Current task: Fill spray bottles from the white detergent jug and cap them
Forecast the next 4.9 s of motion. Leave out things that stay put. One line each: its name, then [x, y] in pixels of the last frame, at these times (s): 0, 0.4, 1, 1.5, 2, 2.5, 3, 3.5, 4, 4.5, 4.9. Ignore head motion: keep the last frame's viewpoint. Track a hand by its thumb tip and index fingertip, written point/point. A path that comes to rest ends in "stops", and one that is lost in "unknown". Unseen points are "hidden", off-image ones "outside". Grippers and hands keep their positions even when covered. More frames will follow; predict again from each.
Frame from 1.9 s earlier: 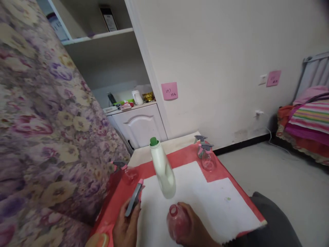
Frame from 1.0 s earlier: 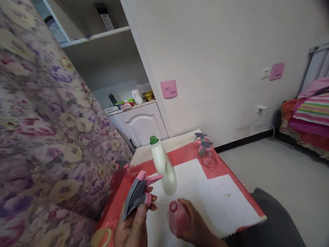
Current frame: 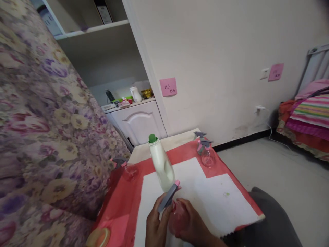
clear pink spray bottle: [178, 218] [180, 218] [178, 221] [177, 220] [175, 228] stops
left hand: [172, 205]/[171, 192] [173, 208]/[172, 196] [172, 211]/[171, 199] [173, 213]/[173, 202] [164, 215]/[167, 201] [169, 199]/[174, 190] [169, 202]/[173, 198] stops
right hand: [180, 236]/[178, 201] [179, 236]/[178, 201] [181, 218]/[177, 200] [169, 215]/[168, 205] [170, 214]/[164, 205] [170, 216]/[161, 203] [169, 212]/[165, 208] [168, 213]/[168, 209] [166, 212]/[170, 205] stops

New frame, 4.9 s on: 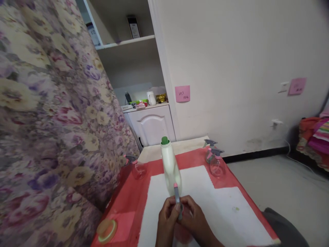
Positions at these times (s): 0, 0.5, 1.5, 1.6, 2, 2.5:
clear pink spray bottle: [183, 233] [183, 233] [184, 220] stops
left hand: [180, 203]/[182, 202] [180, 203]/[181, 201] [179, 204]/[179, 199] [178, 205]/[179, 199] [178, 209]/[179, 201] [182, 215]/[180, 204]
right hand: [175, 213]/[177, 206] [175, 212]/[175, 206] [179, 221]/[180, 200] [180, 228]/[181, 202] [181, 232]/[181, 204] [180, 234]/[181, 205]

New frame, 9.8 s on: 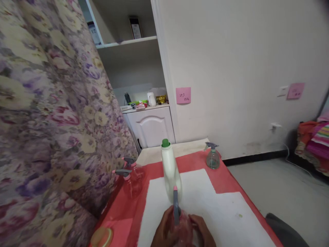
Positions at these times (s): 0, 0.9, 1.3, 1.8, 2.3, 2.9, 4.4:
clear pink spray bottle: [181, 228] [182, 226] [181, 224] [183, 221] [184, 222] [184, 224] [184, 236]
left hand: [179, 231]/[179, 208] [178, 204]/[181, 204] stops
right hand: [190, 246]/[190, 218] [175, 223]/[177, 208] [174, 212]/[177, 213] [175, 213]/[177, 210] [175, 215]/[174, 211] [174, 216]/[176, 209] [176, 214]/[176, 210]

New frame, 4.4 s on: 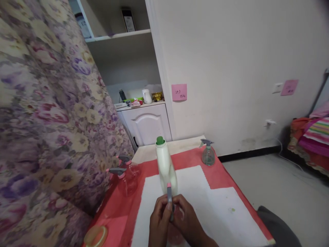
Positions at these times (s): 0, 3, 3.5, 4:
grey and pink trigger spray head: [117, 172] [143, 208] [140, 204] [154, 217]
clear pink spray bottle: [176, 233] hidden [175, 224] [176, 226]
grey and pink trigger spray head: [170, 199] [114, 173] stops
left hand: [172, 202]/[174, 199] [150, 217]/[144, 206] [139, 215]/[137, 205] [142, 227]/[149, 213]

